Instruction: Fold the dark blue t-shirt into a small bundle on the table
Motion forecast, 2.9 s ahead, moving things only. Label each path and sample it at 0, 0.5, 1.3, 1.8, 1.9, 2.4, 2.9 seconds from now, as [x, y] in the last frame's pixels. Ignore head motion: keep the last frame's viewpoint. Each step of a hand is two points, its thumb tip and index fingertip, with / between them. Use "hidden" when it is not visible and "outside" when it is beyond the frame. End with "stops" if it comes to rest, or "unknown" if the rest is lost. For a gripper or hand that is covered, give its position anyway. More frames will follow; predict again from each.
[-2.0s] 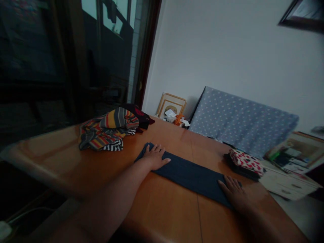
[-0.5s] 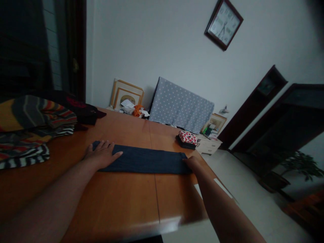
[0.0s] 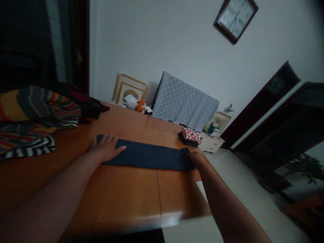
dark blue t-shirt: [149, 156] [149, 156] [140, 155] stops

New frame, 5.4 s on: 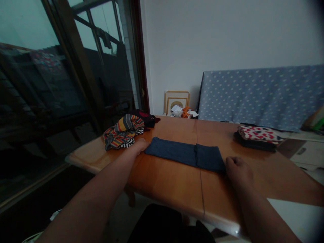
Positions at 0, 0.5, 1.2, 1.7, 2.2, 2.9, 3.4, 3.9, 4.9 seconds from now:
dark blue t-shirt: [182, 154] [186, 154] [191, 153] [196, 154] [197, 155] [197, 155] [198, 155] [194, 154] [199, 154]
right hand: [229, 159]/[228, 161] [228, 159]/[227, 161] [229, 158]/[226, 161] [228, 158]/[226, 160] [229, 158]/[226, 160] [228, 158]/[226, 160] [228, 158]/[225, 160] [228, 159]/[226, 161] [216, 156]/[223, 161]

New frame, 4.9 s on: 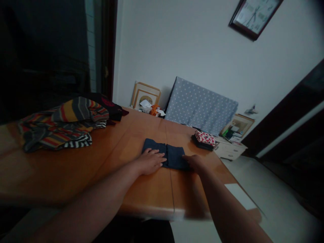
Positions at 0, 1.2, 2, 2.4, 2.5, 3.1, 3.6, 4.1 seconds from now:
dark blue t-shirt: [169, 155] [156, 155] [153, 154] [154, 153] [154, 153] [155, 152] [156, 156] [156, 178]
left hand: [162, 165]/[167, 161] [150, 148]/[152, 149] [146, 146]/[145, 148] [145, 151]/[145, 147] [145, 150]/[146, 145] [149, 149]/[148, 146] [150, 152]/[148, 151] [147, 184]/[142, 181]
right hand: [182, 157]/[187, 161] [159, 146]/[162, 147] unknown

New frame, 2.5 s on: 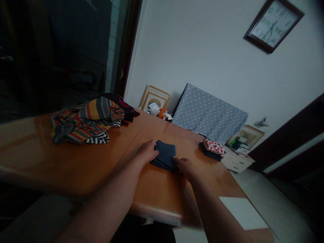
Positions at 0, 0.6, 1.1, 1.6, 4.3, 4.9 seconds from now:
dark blue t-shirt: [165, 156] [166, 155] [167, 159] [171, 182] [175, 181] [176, 181]
left hand: [156, 152]/[157, 148] [161, 152]/[160, 149] [163, 155]/[161, 153] [162, 186]/[157, 183] [155, 165]/[154, 171] [167, 196]/[169, 187]
right hand: [175, 157]/[177, 165] [181, 184]/[178, 183] [189, 182]/[184, 182] [203, 192]/[197, 191] [199, 176]/[196, 179] [183, 175]/[183, 178]

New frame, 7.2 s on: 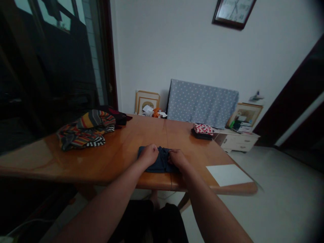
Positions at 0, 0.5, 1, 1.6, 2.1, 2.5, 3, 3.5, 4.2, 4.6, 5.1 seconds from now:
dark blue t-shirt: [161, 161] [159, 161] [162, 162] [167, 160] [166, 159] [154, 161] [147, 163] [146, 162] [149, 160] [157, 163] [156, 163]
left hand: [158, 153]/[158, 155] [148, 161]/[151, 158] [151, 158]/[152, 158] [165, 165]/[166, 155] [165, 166]/[167, 157] [143, 158]/[147, 156] [136, 167]/[140, 165] [131, 158]/[135, 157] [144, 151]/[148, 149] [143, 161]/[144, 158] [147, 146]/[145, 151]
right hand: [170, 154]/[167, 157] [167, 153]/[165, 153] [176, 150]/[175, 151] [180, 157]/[183, 159] [172, 150]/[171, 152] [156, 150]/[157, 150] [141, 156]/[143, 156] [150, 148]/[150, 151] [161, 171]/[160, 163] [176, 155]/[174, 150] [176, 159]/[174, 163]

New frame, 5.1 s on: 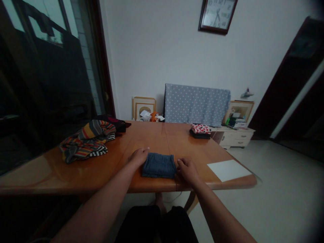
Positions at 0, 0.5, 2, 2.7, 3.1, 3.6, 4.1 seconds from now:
right hand: [178, 160]/[176, 164] [174, 166]/[175, 160] [170, 157]/[172, 162] [172, 164]/[170, 158] [174, 175]/[170, 167] [171, 177]/[168, 174] [171, 173]/[170, 168]

